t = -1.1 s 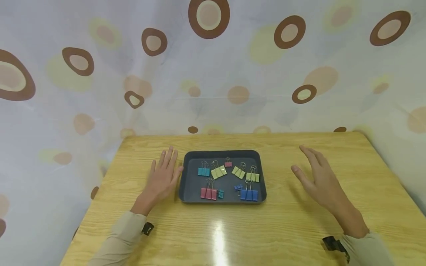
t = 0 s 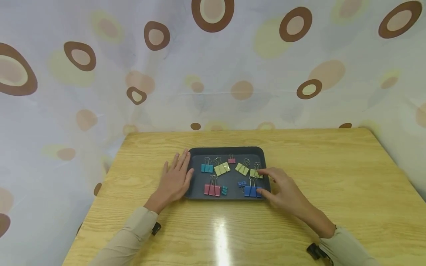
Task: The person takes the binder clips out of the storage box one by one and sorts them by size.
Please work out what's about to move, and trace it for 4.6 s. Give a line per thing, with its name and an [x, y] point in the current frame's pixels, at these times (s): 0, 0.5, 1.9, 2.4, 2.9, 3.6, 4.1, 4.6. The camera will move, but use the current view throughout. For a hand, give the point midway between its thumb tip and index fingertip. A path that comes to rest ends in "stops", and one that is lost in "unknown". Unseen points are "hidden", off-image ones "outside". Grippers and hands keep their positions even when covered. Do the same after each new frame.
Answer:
large blue binder clip: [252, 191] [253, 191] [253, 187] [259, 174] [266, 165] [280, 154] stops
right hand: [261, 179] [255, 183] [255, 183] [261, 172] [270, 163] [283, 152] stops

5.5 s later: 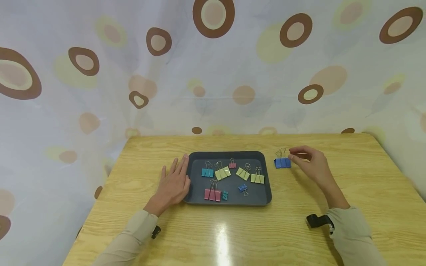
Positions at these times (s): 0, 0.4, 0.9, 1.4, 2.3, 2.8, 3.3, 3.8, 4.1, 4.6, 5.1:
large pink binder clip: [212, 194] [212, 194] [212, 194] [212, 194] [212, 194] [212, 195] [211, 192] [216, 185] [218, 185] [220, 183] [235, 176]
right hand: [291, 152] [284, 156] [265, 161] [249, 168] [224, 187] [217, 192] [215, 188] [221, 181] [223, 182] [225, 179] [240, 173]

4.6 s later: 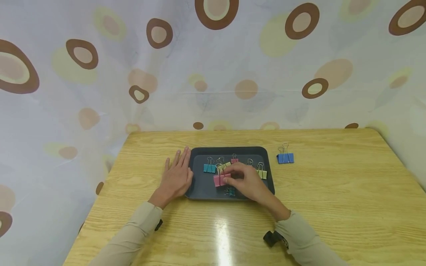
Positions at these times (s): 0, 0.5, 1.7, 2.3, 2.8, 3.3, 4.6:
large pink binder clip: [222, 180] [238, 173] [285, 165] [305, 158] [308, 159] [311, 159] hidden
right hand: [227, 176] [243, 170] [290, 160] [310, 155] [313, 154] [314, 155] [293, 159]

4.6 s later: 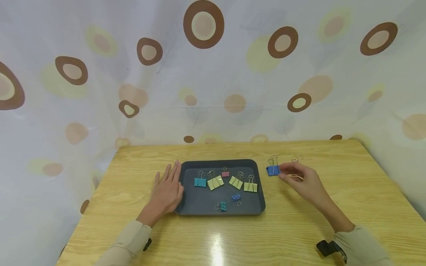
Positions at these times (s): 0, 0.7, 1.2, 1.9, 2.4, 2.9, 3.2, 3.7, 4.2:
medium yellow binder clip: [250, 187] [250, 187] [250, 187] [250, 187] [249, 188] [251, 185] [255, 183] [270, 177] [268, 183]
right hand: [281, 170] [260, 174] [252, 178] [248, 186] [248, 187] [249, 185] [253, 181] [268, 175] [271, 181]

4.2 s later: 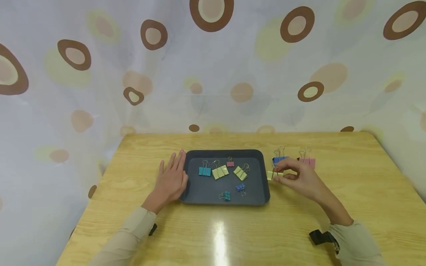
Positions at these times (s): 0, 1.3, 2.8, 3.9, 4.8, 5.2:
medium yellow binder clip: [274, 176] [286, 180] stops
right hand: [277, 174] [290, 175] [253, 171] [240, 172] [242, 170] [249, 172]

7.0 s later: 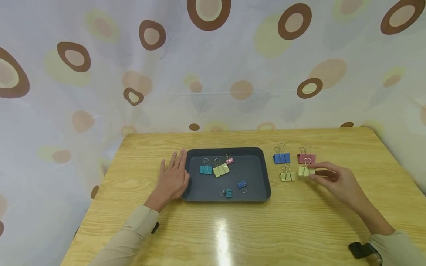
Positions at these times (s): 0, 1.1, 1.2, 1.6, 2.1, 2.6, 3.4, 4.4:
medium yellow binder clip: [306, 171] [314, 179] stops
right hand: [310, 171] [317, 174] [317, 174] [318, 172] [312, 165] [290, 166] [252, 179] [243, 184]

